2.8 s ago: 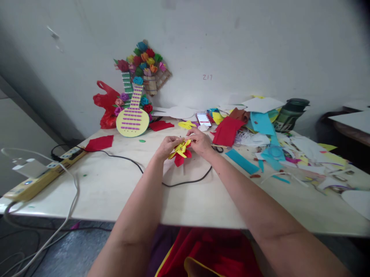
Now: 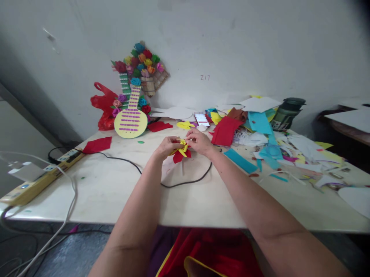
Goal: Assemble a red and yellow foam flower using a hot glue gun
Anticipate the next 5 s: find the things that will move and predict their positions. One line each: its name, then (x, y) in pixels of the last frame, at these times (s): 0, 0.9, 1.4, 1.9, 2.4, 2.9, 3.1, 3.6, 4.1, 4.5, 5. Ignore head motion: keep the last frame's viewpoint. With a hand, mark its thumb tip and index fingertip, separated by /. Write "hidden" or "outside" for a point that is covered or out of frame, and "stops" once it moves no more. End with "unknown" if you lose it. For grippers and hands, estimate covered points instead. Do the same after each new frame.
left hand: (185, 146)/(183, 144) (184, 137)/(181, 144) (185, 140)/(181, 146) (183, 140)/(181, 145) (181, 141)/(179, 147) (181, 139)/(178, 145) (181, 138)/(178, 143) (182, 138)/(179, 143) (183, 140)/(181, 145) (183, 139)/(180, 146) (184, 143)/(179, 142)

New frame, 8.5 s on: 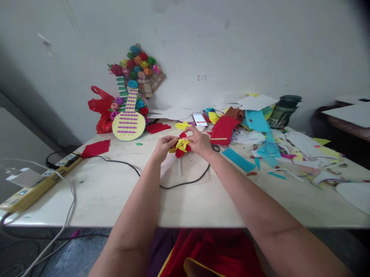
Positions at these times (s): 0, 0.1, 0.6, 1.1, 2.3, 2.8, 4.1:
red and yellow foam flower: (182, 145) (181, 145) (180, 147) (181, 147) (181, 147) (182, 147) (171, 141)
left hand: (180, 138)/(179, 140) (180, 139)/(180, 141) (181, 140)/(179, 141) (181, 139)/(180, 141) (180, 141)/(179, 142) (182, 142)/(182, 141) (167, 131)/(167, 138)
right hand: (189, 140)/(182, 140) (189, 140)/(182, 141) (189, 142)/(181, 141) (189, 141)/(181, 142) (187, 141)/(181, 141) (188, 141)/(181, 141) (190, 153)/(185, 145)

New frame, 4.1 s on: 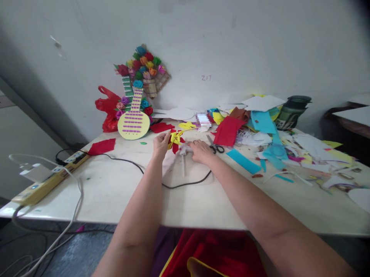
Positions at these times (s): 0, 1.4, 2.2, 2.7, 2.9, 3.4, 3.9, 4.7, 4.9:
red and yellow foam flower: (175, 141) (175, 142) (176, 142) (176, 142) (176, 142) (175, 141) (167, 138) (173, 140) (174, 140)
white hot glue gun: (187, 150) (202, 131) (202, 131) (202, 131) (202, 131) (201, 131) (194, 142) (187, 147) (186, 150)
left hand: (172, 131)/(172, 138) (171, 133)/(171, 140) (173, 132)/(172, 140) (173, 132)/(172, 141) (173, 132)/(172, 140) (171, 132)/(171, 137) (163, 129)/(164, 134) (170, 131)/(170, 135) (170, 131)/(170, 135)
right hand: (194, 153)/(189, 145) (194, 140)/(198, 140) (193, 140)/(195, 137) (193, 140)/(195, 137) (193, 140)/(196, 137) (194, 141)/(195, 138) (195, 147)/(194, 141) (196, 149)/(189, 143) (195, 150)/(190, 145)

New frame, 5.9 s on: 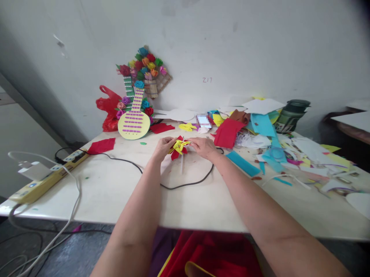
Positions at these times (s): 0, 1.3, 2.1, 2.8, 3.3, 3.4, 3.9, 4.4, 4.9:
thin wooden stick: hidden hidden hidden hidden hidden hidden (199, 144) (201, 144) (208, 144)
left hand: (179, 138)/(178, 143) (180, 141)/(181, 144) (184, 148)/(182, 144) (183, 147)/(181, 143) stops
right hand: (192, 144)/(187, 139) (192, 148)/(182, 143) (192, 146)/(183, 141) (192, 145)/(182, 140) (192, 145)/(184, 138) (192, 145)/(184, 138) (191, 145)/(192, 145) (194, 144)/(193, 145) (195, 143)/(195, 145)

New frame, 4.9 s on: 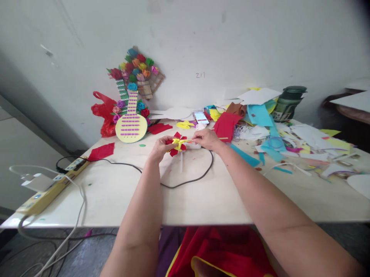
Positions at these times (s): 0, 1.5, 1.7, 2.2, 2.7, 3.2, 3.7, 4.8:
thin wooden stick: (205, 140) (206, 138) (206, 138) (203, 138) (202, 144) (201, 144) (198, 141) (196, 140)
left hand: (178, 145)/(176, 139) (179, 144)/(177, 139) (177, 143)/(174, 138) (174, 140)/(171, 134) (177, 138)/(174, 133) (179, 137)/(175, 133) (177, 136)/(177, 137) (166, 134)/(165, 137)
right hand: (192, 141)/(193, 142) (193, 139)/(193, 141) (194, 138)/(193, 139) (194, 133)/(195, 134) (188, 134)/(192, 137) (189, 136)/(192, 137) (187, 140)/(190, 139) (184, 138)/(189, 139)

